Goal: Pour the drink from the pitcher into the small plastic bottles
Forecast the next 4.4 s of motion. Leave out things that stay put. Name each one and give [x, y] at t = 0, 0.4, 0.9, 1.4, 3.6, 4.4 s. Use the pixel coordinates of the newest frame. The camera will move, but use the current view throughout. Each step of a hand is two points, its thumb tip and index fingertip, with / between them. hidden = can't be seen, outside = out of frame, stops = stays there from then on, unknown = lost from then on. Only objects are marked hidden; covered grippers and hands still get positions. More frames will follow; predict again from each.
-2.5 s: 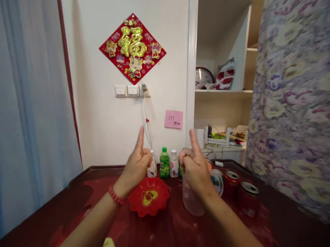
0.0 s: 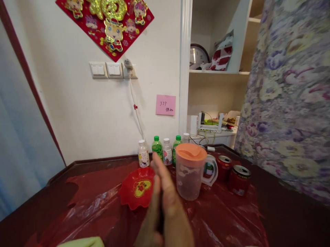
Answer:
left hand: [169, 206]/[158, 172] [185, 202]/[174, 171] [192, 179]/[169, 153] [198, 181]/[174, 151] unknown
right hand: [165, 189]/[160, 158] [221, 138]/[211, 137] [191, 149]/[188, 147] [187, 151]/[194, 156] [189, 154]/[187, 154] [185, 153]/[188, 153]

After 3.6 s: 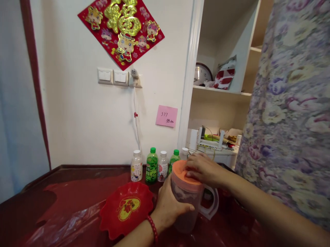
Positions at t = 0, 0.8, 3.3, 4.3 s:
clear plastic pitcher: hidden [184, 199] [188, 199] [192, 200]
orange pitcher lid: [188, 172] [185, 173] [277, 218] outside
right hand: [187, 175]/[185, 174] [183, 172]/[186, 174] [265, 211]/[257, 204] outside

